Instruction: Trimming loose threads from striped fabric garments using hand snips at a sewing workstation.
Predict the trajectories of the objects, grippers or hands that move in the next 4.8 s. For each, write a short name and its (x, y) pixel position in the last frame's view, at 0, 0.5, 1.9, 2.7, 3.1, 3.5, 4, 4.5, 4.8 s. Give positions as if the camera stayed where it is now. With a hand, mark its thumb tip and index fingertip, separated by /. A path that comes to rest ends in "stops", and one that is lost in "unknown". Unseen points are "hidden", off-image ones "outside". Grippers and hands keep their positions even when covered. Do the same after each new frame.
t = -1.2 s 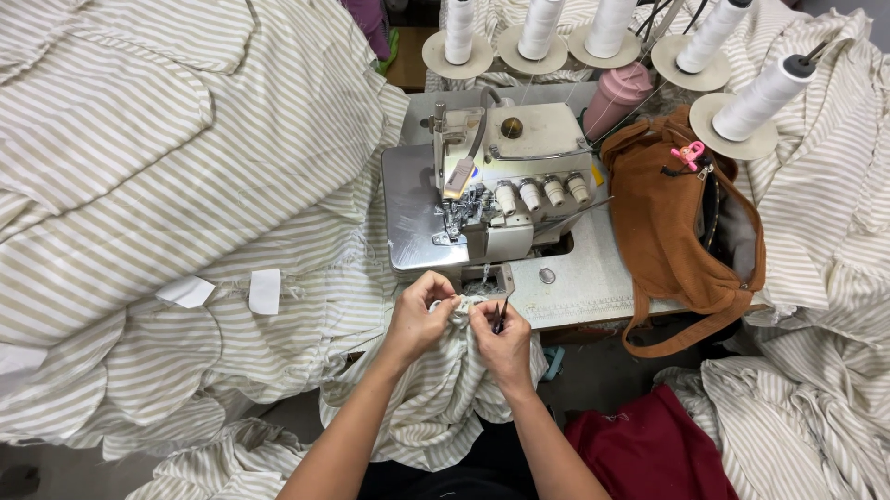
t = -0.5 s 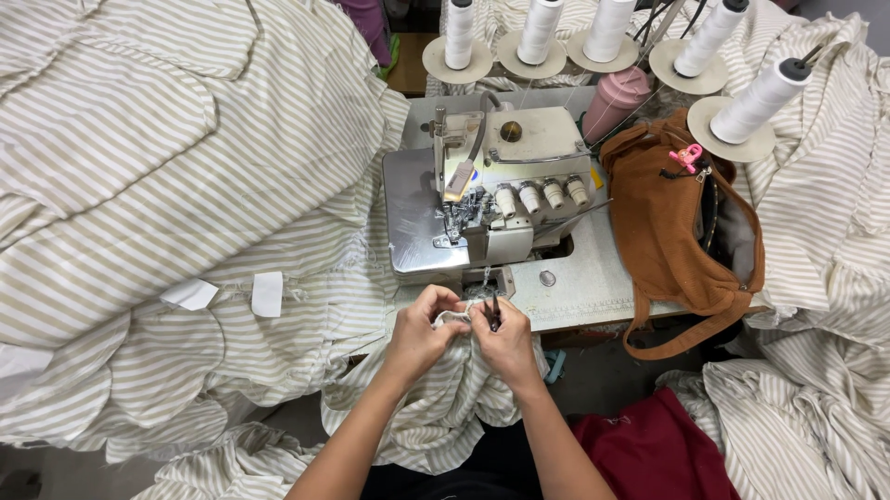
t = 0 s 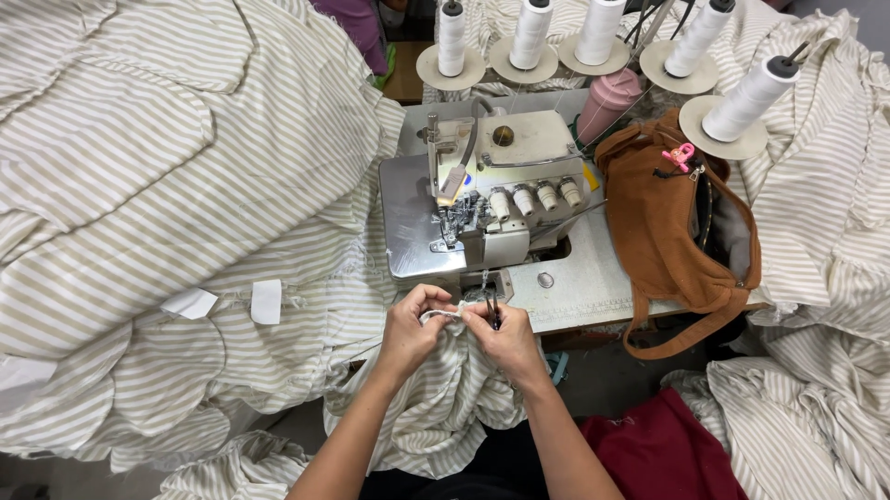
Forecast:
beige and white striped garment: (437, 396) (436, 397) (435, 397) (434, 396) (429, 375) stops
blue thread snips: (494, 315) (501, 325) (487, 335) (477, 345) (473, 317) (468, 315) (469, 315) (469, 317) (472, 322)
left hand: (452, 320)/(452, 301) (449, 316)/(449, 302) (442, 310)/(449, 318) (434, 305)/(451, 313) (427, 279)/(449, 284) (429, 280)/(447, 283) (428, 281)/(447, 285) (436, 279)/(446, 288) (439, 284)/(448, 288)
right hand: (460, 313)/(459, 313) (472, 310)/(470, 312) (465, 316)/(463, 320) (465, 317)/(458, 321) (465, 284)/(453, 285) (461, 283)/(449, 281) (456, 286)/(452, 287) (461, 286)/(454, 288) (463, 291)/(456, 294)

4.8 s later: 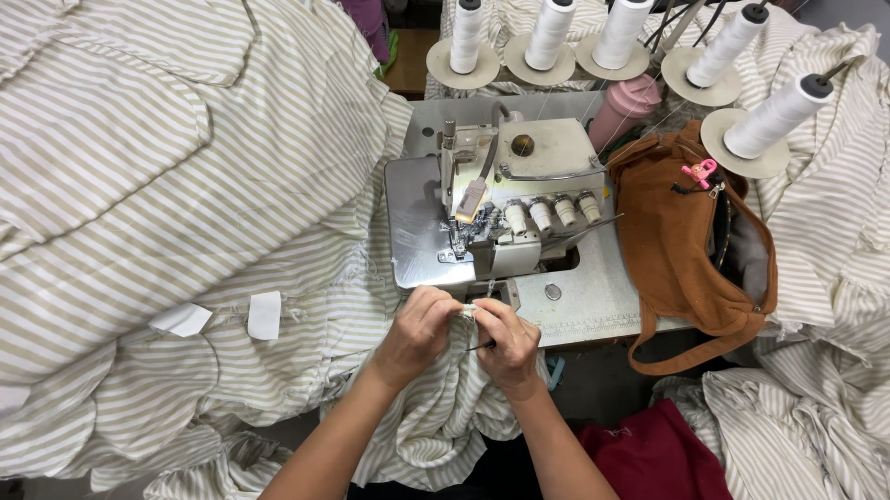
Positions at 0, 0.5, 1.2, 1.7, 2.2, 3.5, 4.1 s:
beige and white striped garment: (445, 403) (450, 398) (452, 397) (454, 391) (462, 385) (441, 367) (440, 362)
blue thread snips: (487, 346) (531, 313) (584, 324) stops
left hand: (453, 304)/(462, 308) (459, 318)/(462, 316) (460, 298)/(460, 298) (484, 301)/(478, 303) (476, 253)/(470, 260) (432, 250)/(426, 247) (410, 267)/(407, 261)
right hand: (477, 312)/(470, 315) (500, 313)/(519, 298) (522, 348)/(523, 357) (525, 359)/(537, 336) (492, 393)/(505, 388) (527, 360)/(513, 347) (475, 360)/(462, 353)

